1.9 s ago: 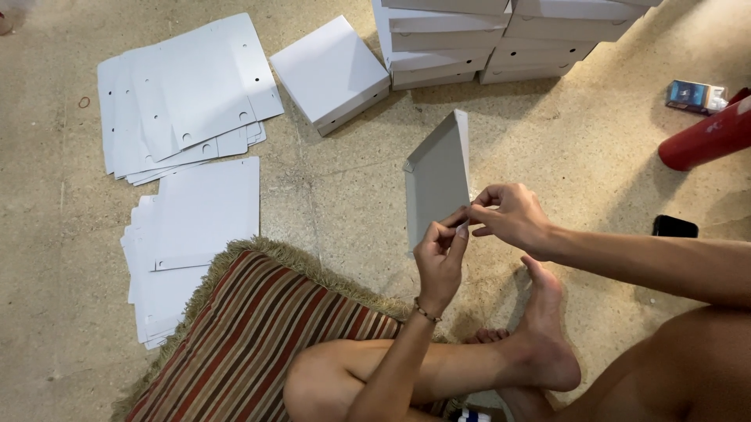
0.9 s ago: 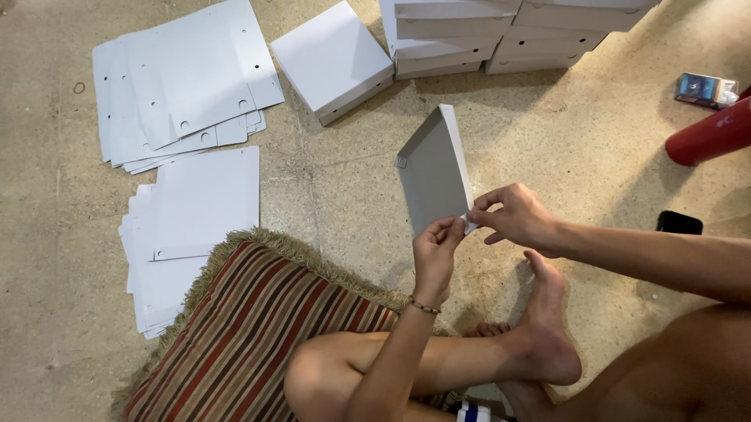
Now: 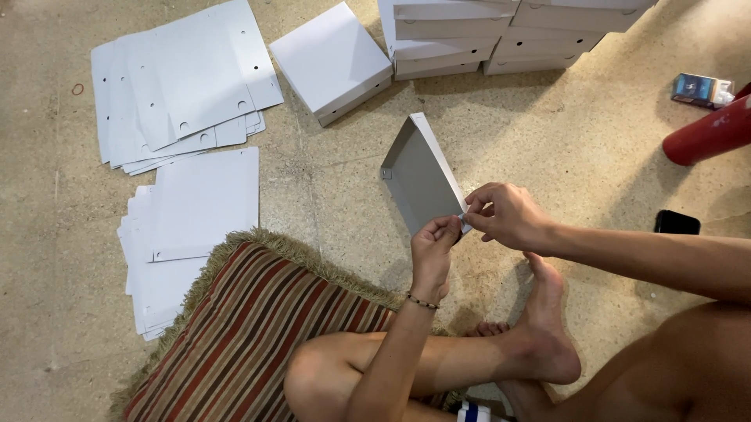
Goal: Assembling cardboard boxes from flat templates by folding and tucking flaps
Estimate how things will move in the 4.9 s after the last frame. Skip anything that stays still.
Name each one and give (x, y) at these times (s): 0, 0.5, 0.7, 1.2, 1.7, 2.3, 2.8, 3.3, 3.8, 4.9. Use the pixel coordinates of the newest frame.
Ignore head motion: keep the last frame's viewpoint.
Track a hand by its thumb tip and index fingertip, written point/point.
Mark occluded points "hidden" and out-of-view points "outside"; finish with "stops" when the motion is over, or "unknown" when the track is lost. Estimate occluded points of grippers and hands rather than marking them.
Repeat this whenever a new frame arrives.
shallow cardboard box lid: (422, 176) (423, 177) (421, 176) (422, 177) (424, 177) (449, 166) (438, 165) (408, 222) (433, 243) (408, 199)
left hand: (456, 215)/(460, 218) (456, 215)/(460, 216) (451, 213)/(457, 217) (457, 213)/(460, 215) (474, 221)/(465, 215) (502, 238)/(497, 238) (396, 199)/(373, 189) (330, 205)/(329, 183) (423, 214)/(435, 217) (479, 222)/(458, 211)
right hand: (468, 220)/(470, 224) (467, 223)/(468, 226) (464, 219)/(466, 226) (469, 223)/(465, 217) (463, 217)/(468, 206) (483, 191)/(491, 174) (482, 183)/(484, 169) (464, 211)/(469, 173) (444, 258)/(428, 195) (464, 204)/(468, 204)

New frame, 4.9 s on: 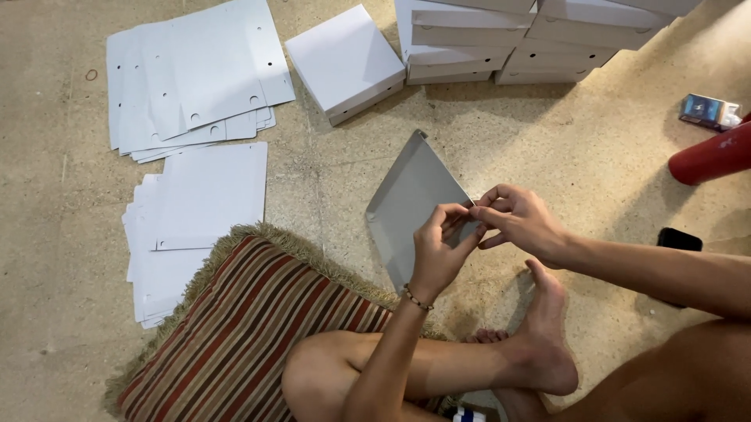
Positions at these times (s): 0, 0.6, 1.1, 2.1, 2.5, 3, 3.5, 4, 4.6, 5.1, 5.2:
shallow cardboard box lid: (417, 202) (421, 198) (429, 176) (434, 185) (434, 183) (434, 184) (431, 187) (420, 191) (416, 179) (405, 181) (404, 184)
left hand: (487, 228)/(466, 217) (486, 224)/(481, 232) (474, 226)/(469, 232) (480, 229)/(476, 237) (479, 230)/(477, 236) (479, 224)/(479, 227) (479, 225)/(482, 224) (474, 220)/(472, 215) (457, 213)/(459, 205) (447, 205)/(446, 207) (444, 206)/(440, 206)
right hand: (473, 210)/(476, 210) (476, 209)/(480, 211) (477, 211)/(480, 211) (484, 218)/(487, 222) (482, 223)/(487, 232) (483, 225)/(484, 230) (479, 227)/(486, 229) (484, 218)/(481, 216) (479, 227)/(462, 215) (478, 243)/(450, 224) (476, 229)/(453, 212)

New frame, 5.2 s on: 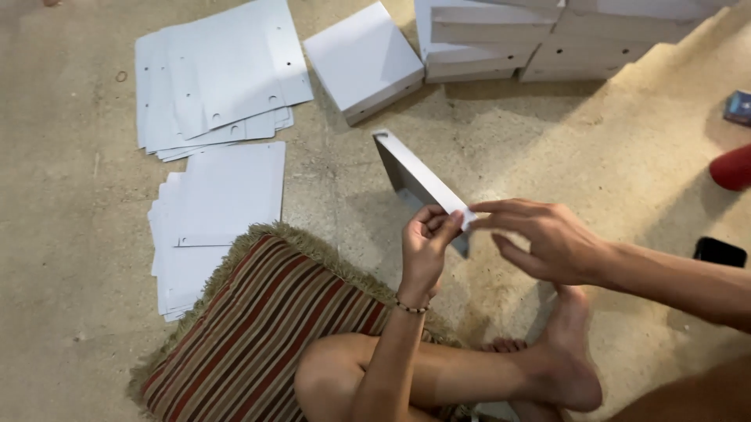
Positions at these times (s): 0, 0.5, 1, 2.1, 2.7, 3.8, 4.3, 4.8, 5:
shallow cardboard box lid: (420, 188) (507, 157) (515, 155) (493, 243) (475, 242) (453, 222) (407, 254) (405, 243) (412, 198)
left hand: (461, 211)/(457, 211) (485, 248)/(485, 250) (504, 256)/(518, 247) (463, 223)/(446, 217) (485, 217)/(477, 209) (427, 220)/(428, 211) (335, 233)/(321, 231) (323, 229)/(321, 232) (321, 223)/(339, 208)
right hand: (494, 236)/(470, 218) (508, 178)/(545, 91) (518, 172)/(569, 103) (490, 218)/(482, 208) (481, 212)/(484, 207) (486, 280)/(456, 251) (493, 212)/(512, 166) (501, 247)/(486, 247) (516, 200)/(505, 201)

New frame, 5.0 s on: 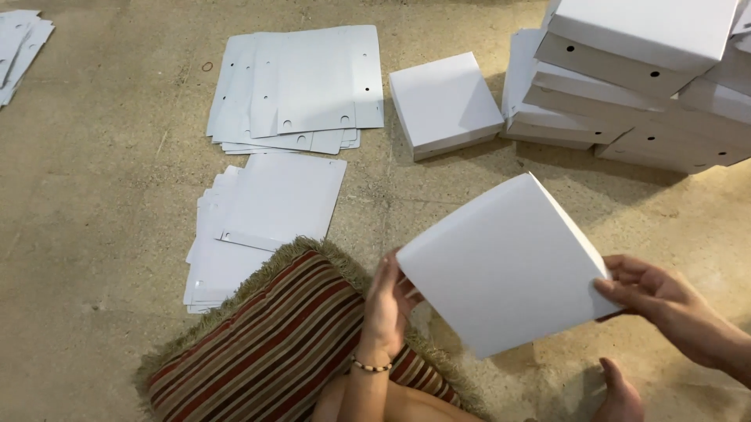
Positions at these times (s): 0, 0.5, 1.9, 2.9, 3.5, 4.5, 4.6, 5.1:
shallow cardboard box lid: (509, 265) (548, 269) (609, 265) stops
cardboard box base template with holes: (316, 81) (316, 81) (316, 81) (316, 81) (322, 101) (448, 132) (487, 174) (487, 282)
left hand: (390, 261)/(405, 248) (422, 266)/(408, 244) (456, 301)/(437, 286) (442, 315)/(424, 297) (441, 316)/(424, 301) (403, 263)/(357, 244) (397, 261)/(366, 243) (419, 279)/(419, 259)
right hand: (603, 286)/(585, 283) (609, 298)/(615, 292) (668, 325)/(657, 283) (361, 149)/(361, 128) (353, 161)/(343, 145) (602, 32)/(585, 23) (659, 146)/(638, 142) (602, 328)/(561, 326)

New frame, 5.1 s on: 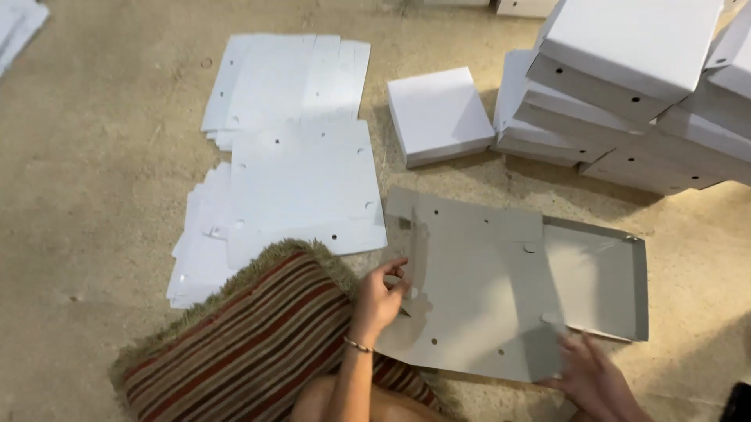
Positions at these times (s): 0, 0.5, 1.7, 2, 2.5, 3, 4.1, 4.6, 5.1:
cardboard box base template with holes: (472, 287) (484, 298) (498, 289) (493, 295) (503, 298) (499, 297) (539, 289) (538, 282) (547, 288)
left hand: (406, 280)/(406, 261) (415, 311)/(425, 280) (452, 293)/(442, 257) (454, 303)/(440, 270) (456, 303)/(446, 277) (456, 304)/(448, 276) (503, 330)/(484, 345) (516, 351)/(501, 353) (550, 379)/(556, 398)
right hand: (577, 333)/(539, 331) (622, 305)/(609, 290) (599, 313)/(615, 306) (578, 327)/(599, 320) (572, 350)/(568, 353) (558, 359)/(544, 367) (540, 368)/(528, 385) (535, 365)/(554, 356) (552, 379)/(592, 354)

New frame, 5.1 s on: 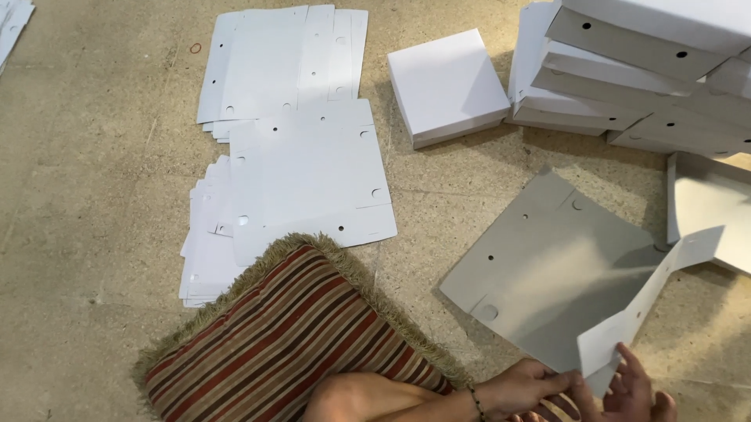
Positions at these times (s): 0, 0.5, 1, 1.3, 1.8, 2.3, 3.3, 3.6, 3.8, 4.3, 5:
cardboard box base template with holes: (571, 275) (559, 266) (545, 255) (535, 248) (529, 239) (543, 264) (536, 280) (541, 280) (560, 275) (553, 264) (532, 267)
left hand: (576, 374)/(582, 394) (501, 344)/(510, 358) (541, 374)/(576, 333) (532, 355)/(548, 319) (540, 312)/(540, 297) (537, 302)/(534, 284) (612, 338)/(600, 324) (622, 340)/(610, 318) (643, 336)/(629, 303) (625, 321)/(620, 290) (611, 316)/(607, 287)

